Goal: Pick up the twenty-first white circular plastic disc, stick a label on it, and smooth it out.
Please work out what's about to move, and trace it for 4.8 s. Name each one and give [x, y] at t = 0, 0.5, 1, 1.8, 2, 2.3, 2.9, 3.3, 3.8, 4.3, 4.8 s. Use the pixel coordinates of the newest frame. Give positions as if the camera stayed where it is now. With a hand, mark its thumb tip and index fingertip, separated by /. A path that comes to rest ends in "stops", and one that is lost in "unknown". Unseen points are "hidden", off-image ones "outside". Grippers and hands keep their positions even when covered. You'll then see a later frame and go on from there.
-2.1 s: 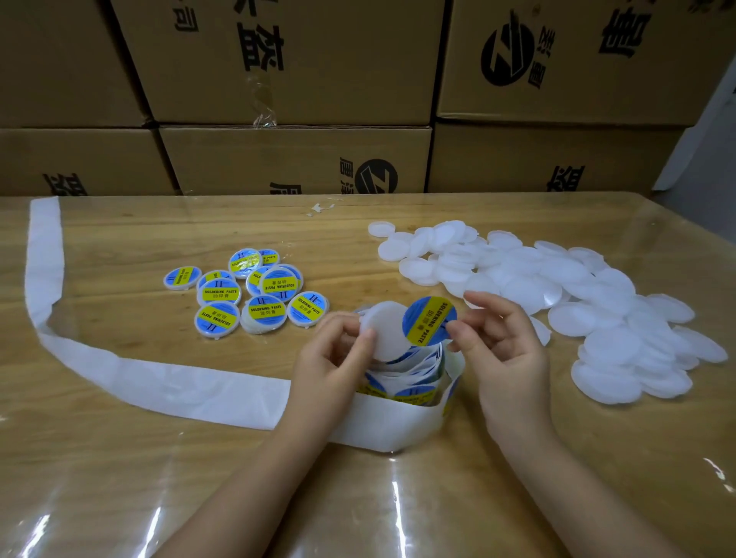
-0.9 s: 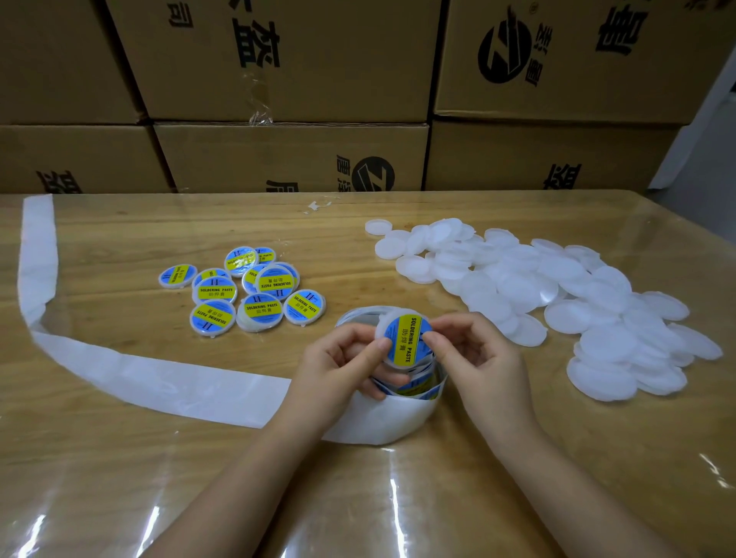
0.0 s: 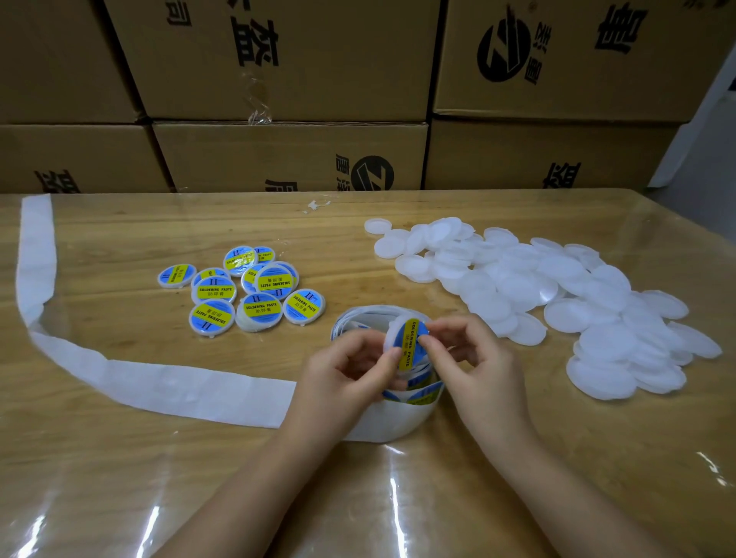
white plastic disc: [406, 343] [406, 345] [399, 335] [422, 371] [412, 357] [387, 343] [406, 377] [384, 345] [416, 374] [408, 358] [397, 364]
round blue and yellow label: [409, 343] [410, 345] [400, 335] [423, 371] [414, 357] [387, 343] [406, 377] [384, 345] [416, 374] [410, 358] [398, 364]
left hand: [403, 352]/[404, 352] [398, 351]/[407, 355] [384, 323]/[388, 350] [393, 344]/[400, 379] [381, 333]/[388, 371] [356, 314]/[378, 355] [388, 335]/[392, 380] [360, 314]/[359, 358] [398, 337]/[395, 382] [380, 329]/[387, 371] [381, 325]/[381, 371]
right hand: [420, 339]/[424, 333] [417, 337]/[431, 319] [408, 354]/[424, 309] [413, 348]/[436, 296] [392, 364]/[412, 304] [399, 361]/[421, 298] [423, 341]/[446, 283] [403, 357]/[427, 296] [414, 346]/[440, 290] [387, 368]/[420, 299] [417, 344]/[448, 279]

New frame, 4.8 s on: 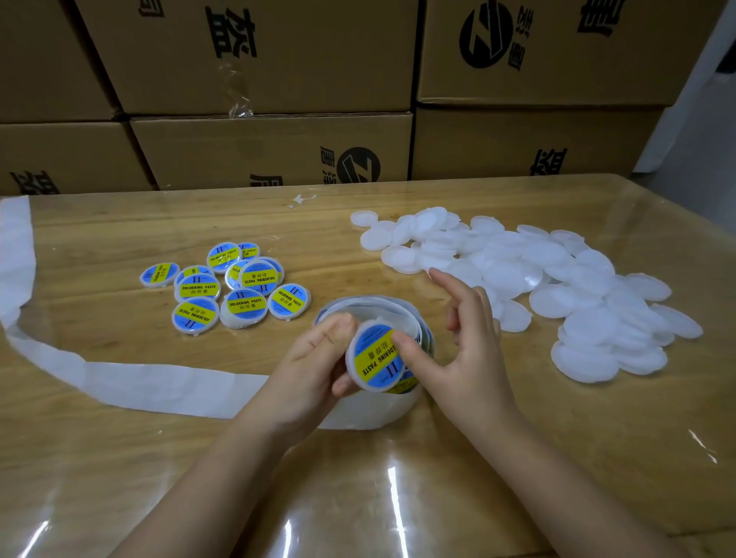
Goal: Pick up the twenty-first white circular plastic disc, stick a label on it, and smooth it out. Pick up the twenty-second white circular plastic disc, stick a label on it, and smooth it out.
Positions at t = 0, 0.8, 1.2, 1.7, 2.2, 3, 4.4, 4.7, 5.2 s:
white plastic disc: [376, 356] [384, 341] [381, 335] [370, 347] [333, 326] [289, 316] [276, 304] stops
round blue and yellow label: [377, 356] [384, 341] [381, 335] [371, 347] [334, 326] [289, 316] [276, 304] stops
white plastic disc: hidden hidden hidden hidden [472, 294] [472, 294] [468, 294] [455, 283] [390, 358]
left hand: [360, 316]/[360, 362] [357, 319]/[365, 362] [353, 308]/[373, 344] [367, 327]/[372, 329] [320, 292]/[322, 315] [273, 333]/[275, 326] [381, 377]/[398, 356] [379, 367]/[390, 336] [389, 349]/[368, 363]
right hand: [395, 335]/[427, 268] [371, 360]/[401, 289] [379, 341]/[382, 320] [365, 370]/[369, 312] [404, 324]/[388, 303] [495, 301]/[495, 278] [492, 299]/[474, 285] [484, 287]/[463, 276] [443, 337]/[394, 311]

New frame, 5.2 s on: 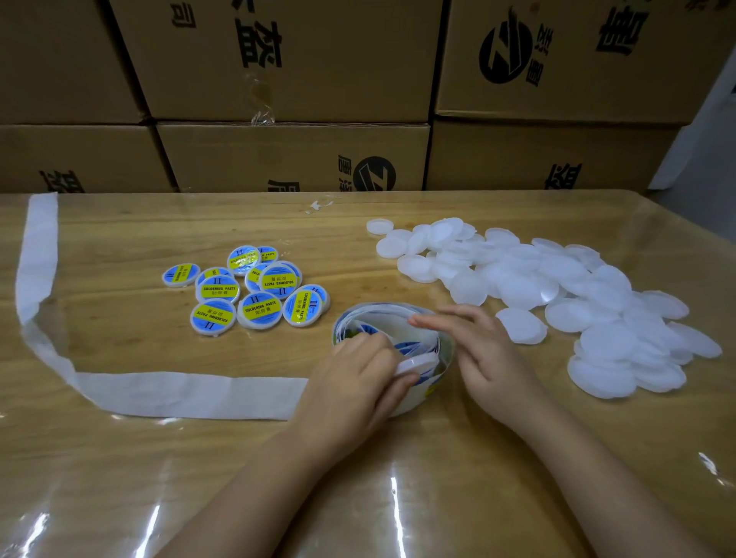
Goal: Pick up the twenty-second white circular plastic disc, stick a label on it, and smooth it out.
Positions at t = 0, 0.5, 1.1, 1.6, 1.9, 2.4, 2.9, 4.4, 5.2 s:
white plastic disc: [416, 365] [385, 335] [366, 316] [390, 331] [389, 330] [378, 323] [393, 324] [416, 346] [414, 345]
round blue and yellow label: [426, 384] [414, 384] [407, 384] [392, 398] [382, 401] [393, 395] [443, 311] [415, 346] [414, 345]
label roll with trailing backing strip: [393, 349] [408, 331] [423, 327] [432, 326] [431, 327] [430, 330] [420, 334] stops
left hand: [412, 356]/[388, 369] [379, 336]/[366, 335] [357, 314]/[349, 309] [389, 337]/[391, 342] [378, 329]/[399, 340] [371, 323]/[389, 344] [387, 341]/[397, 360] [407, 357]/[411, 376] [407, 355]/[404, 379]
right hand: [462, 346]/[414, 319] [431, 359]/[416, 329] [414, 366]/[424, 375] [396, 374]/[389, 377] [386, 385]/[375, 377] [394, 365]/[385, 364] [462, 306]/[459, 296] [427, 331]/[426, 327] [429, 330]/[438, 304]

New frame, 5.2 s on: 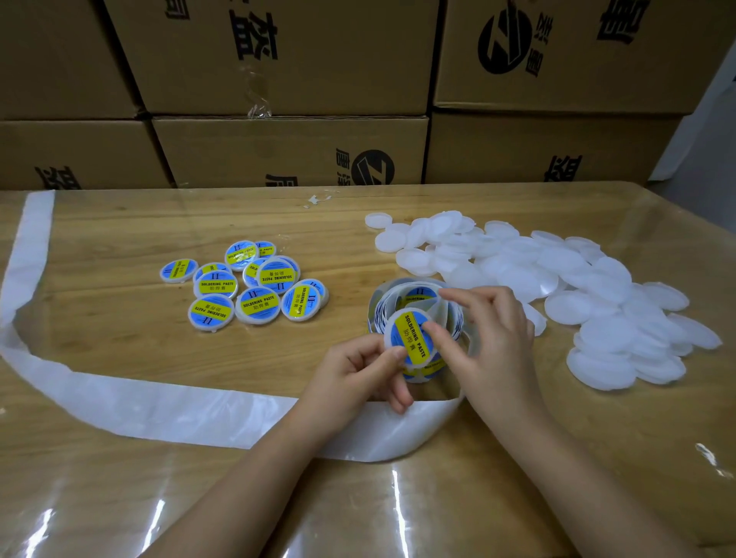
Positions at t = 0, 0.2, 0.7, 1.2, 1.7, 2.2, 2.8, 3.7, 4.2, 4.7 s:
white plastic disc: [412, 338] [415, 335] [428, 357] [400, 338] [396, 348] [418, 371] [386, 333] [421, 370] [386, 347] [406, 356]
round blue and yellow label: [412, 338] [415, 335] [429, 357] [400, 338] [396, 347] [419, 370] [386, 332] [422, 370] [388, 347] [407, 355]
left hand: [405, 348]/[402, 372] [397, 346]/[400, 370] [410, 355]/[414, 385] [375, 324]/[379, 367] [371, 323]/[366, 372] [389, 339]/[387, 379] [360, 312]/[358, 352] [400, 336]/[396, 382] [361, 315]/[360, 358] [382, 328]/[379, 376]
right hand: [427, 323]/[436, 297] [430, 319]/[438, 292] [401, 339]/[417, 296] [402, 352]/[426, 281] [407, 343]/[434, 281] [395, 351]/[419, 283] [408, 341]/[422, 288] [410, 341]/[426, 287] [410, 337]/[436, 276] [389, 359]/[419, 286]

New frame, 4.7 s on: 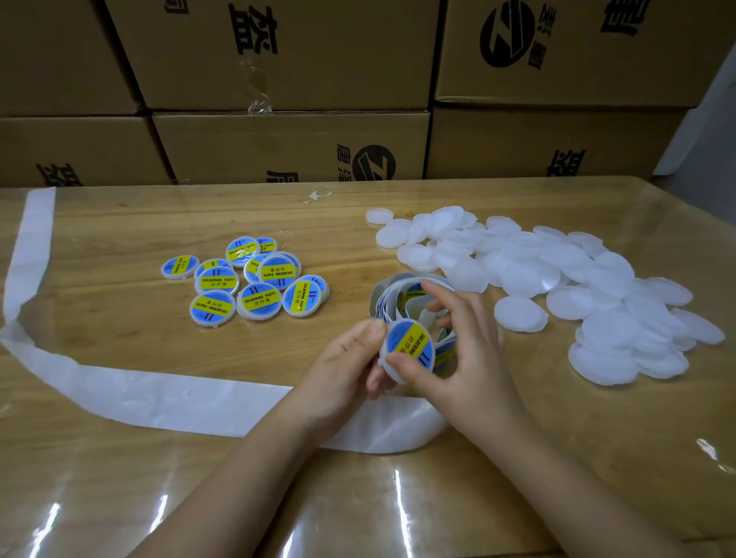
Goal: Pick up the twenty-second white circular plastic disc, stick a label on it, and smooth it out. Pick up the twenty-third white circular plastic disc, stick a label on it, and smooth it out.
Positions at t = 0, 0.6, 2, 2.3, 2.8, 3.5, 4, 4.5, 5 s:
white plastic disc: [407, 351] [405, 329] hidden [292, 312] stops
round blue and yellow label: [408, 350] [405, 329] hidden [292, 311] [293, 317] stops
white plastic disc: [517, 312] [517, 312] [516, 312] [514, 312] [406, 328] [361, 330] [377, 312] [365, 309] [381, 311]
round blue and yellow label: hidden hidden hidden hidden hidden [429, 379] [391, 369] [359, 373] [370, 394]
label roll with trailing backing strip: [416, 322] [416, 322] [416, 322] [416, 322] [416, 322] [426, 324] [421, 325] [426, 329] [431, 328]
left hand: [383, 323]/[380, 371] [406, 339]/[393, 348] [325, 325]/[322, 330] [329, 334]/[328, 321] [384, 323]/[389, 314] [353, 318]/[331, 329] [362, 323]/[342, 338] [353, 318]/[331, 338] [381, 324]/[356, 333]
right hand: [390, 354]/[421, 281] [419, 321]/[417, 296] [504, 324]/[508, 298] [511, 319]/[522, 299] [401, 351]/[418, 292] [478, 305]/[453, 298] [417, 357]/[436, 360] [432, 340]/[460, 357] [388, 368]/[396, 367]

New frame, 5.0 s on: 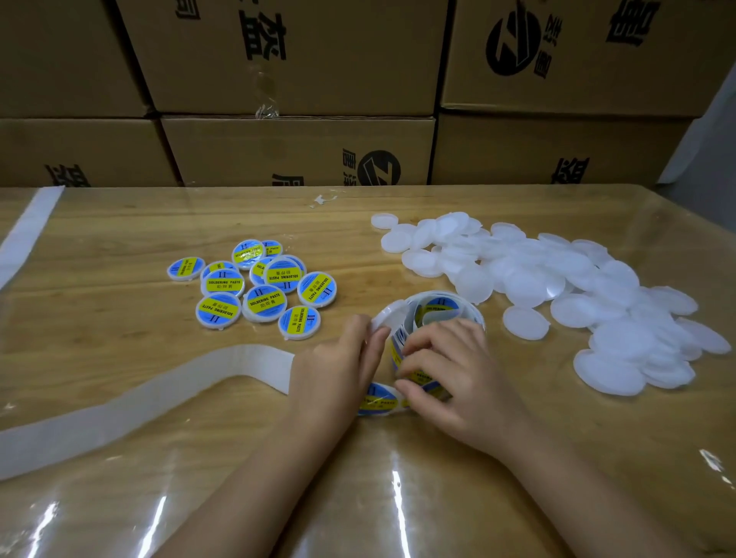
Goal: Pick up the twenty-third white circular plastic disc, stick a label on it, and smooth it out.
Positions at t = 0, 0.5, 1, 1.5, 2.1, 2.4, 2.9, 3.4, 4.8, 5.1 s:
white plastic disc: [389, 316] [384, 320] [396, 325] [400, 330] [396, 325] [402, 325] [413, 335] [417, 339] [437, 360] [442, 370]
round blue and yellow label: [376, 399] [378, 401] [371, 402] [374, 414] [391, 370] [430, 321] [425, 334] [420, 340] [439, 360] [443, 370]
left hand: [388, 329]/[362, 337] [371, 317]/[373, 337] [381, 322]/[379, 353] [388, 325]/[386, 352] [384, 334]/[388, 351] [394, 334]/[403, 343] [405, 345]/[414, 348] [408, 351]/[418, 347] [414, 359]/[418, 378] [415, 359]/[429, 382]
right hand: [394, 373]/[402, 372] [399, 367]/[393, 375] [386, 369]/[380, 370] [375, 383]/[354, 378] [411, 343]/[401, 342] [447, 316]/[446, 309] [439, 325]/[435, 317] [436, 327]/[429, 319] [425, 332]/[439, 338] [419, 339]/[432, 343]

